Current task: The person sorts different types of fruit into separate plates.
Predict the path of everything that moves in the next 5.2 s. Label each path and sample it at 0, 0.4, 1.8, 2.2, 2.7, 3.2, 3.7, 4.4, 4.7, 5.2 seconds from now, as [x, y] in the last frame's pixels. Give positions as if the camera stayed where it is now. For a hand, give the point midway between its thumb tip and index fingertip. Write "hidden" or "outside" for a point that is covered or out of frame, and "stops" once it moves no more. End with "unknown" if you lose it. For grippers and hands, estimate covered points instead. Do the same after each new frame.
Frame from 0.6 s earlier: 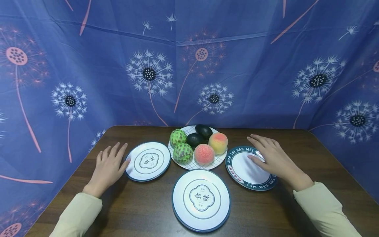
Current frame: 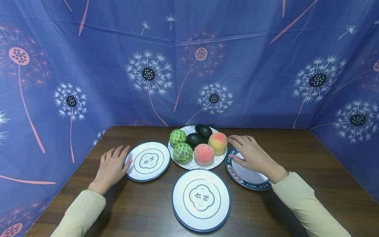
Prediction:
pink peach: [204, 155] [204, 155] [203, 155] [203, 155] [203, 154] [202, 153] [201, 146] [189, 143] [179, 144] [167, 150]
right hand: [233, 149] [221, 151] [204, 157] [204, 157] [203, 157] [203, 155] [202, 149] [189, 145] [180, 146] [168, 153]

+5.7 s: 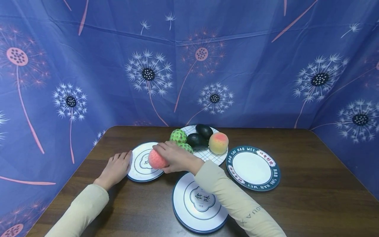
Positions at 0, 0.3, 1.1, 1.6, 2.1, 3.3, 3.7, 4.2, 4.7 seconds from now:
pink peach: [159, 158] [154, 162] [146, 164] stops
right hand: [160, 160] [155, 163] [146, 167] [145, 166] [146, 165] [169, 151] [181, 146] [199, 141] [212, 140]

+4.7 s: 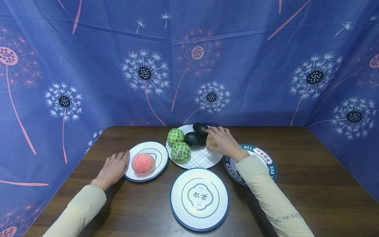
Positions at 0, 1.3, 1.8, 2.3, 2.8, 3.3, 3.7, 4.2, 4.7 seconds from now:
yellow and red peach: [215, 142] [215, 142] [214, 142] [214, 141] [210, 138] [201, 135] [189, 135] [173, 136] [162, 143]
right hand: [210, 139] [216, 142] [215, 142] [215, 142] [211, 140] [200, 137] [189, 136] [172, 137] [161, 145]

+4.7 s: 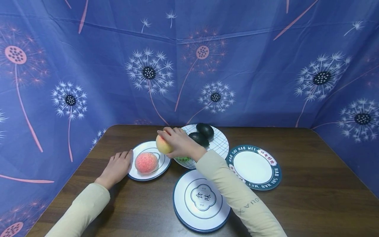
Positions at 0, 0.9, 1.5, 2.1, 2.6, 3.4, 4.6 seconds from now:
yellow and red peach: [165, 143] [161, 148] [160, 149] [157, 150] stops
left hand: [133, 157] [133, 158] [132, 158] [132, 158] [132, 158] [132, 158] [132, 148]
right hand: [164, 145] [160, 150] [159, 150] [157, 151] [155, 151] [160, 149] [186, 134]

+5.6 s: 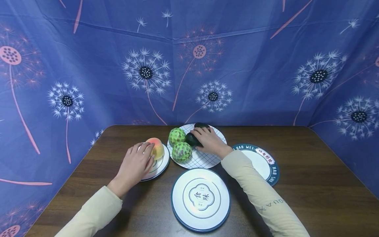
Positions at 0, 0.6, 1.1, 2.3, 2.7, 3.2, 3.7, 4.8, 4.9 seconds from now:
dark avocado: [195, 140] [195, 139] [195, 139] [197, 138] [199, 140] [201, 143] [202, 151] [201, 171] [200, 172]
left hand: [156, 152] [172, 163] [181, 173] [186, 182] stops
right hand: [196, 140] [196, 142] [196, 142] [199, 140] [201, 141] [203, 145] [204, 153] [203, 174] [203, 175]

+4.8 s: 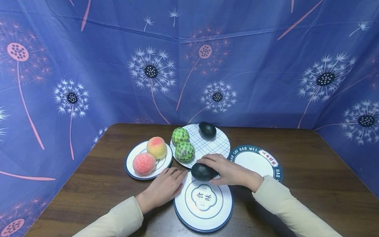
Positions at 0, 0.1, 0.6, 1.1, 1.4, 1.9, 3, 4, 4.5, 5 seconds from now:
dark avocado: [204, 171] [203, 172] [198, 179] [197, 183] [195, 183] [194, 185] stops
right hand: [206, 175] [206, 176] [202, 183] [200, 185] [200, 186] [200, 187] [206, 178] [215, 143] [215, 135] [213, 131]

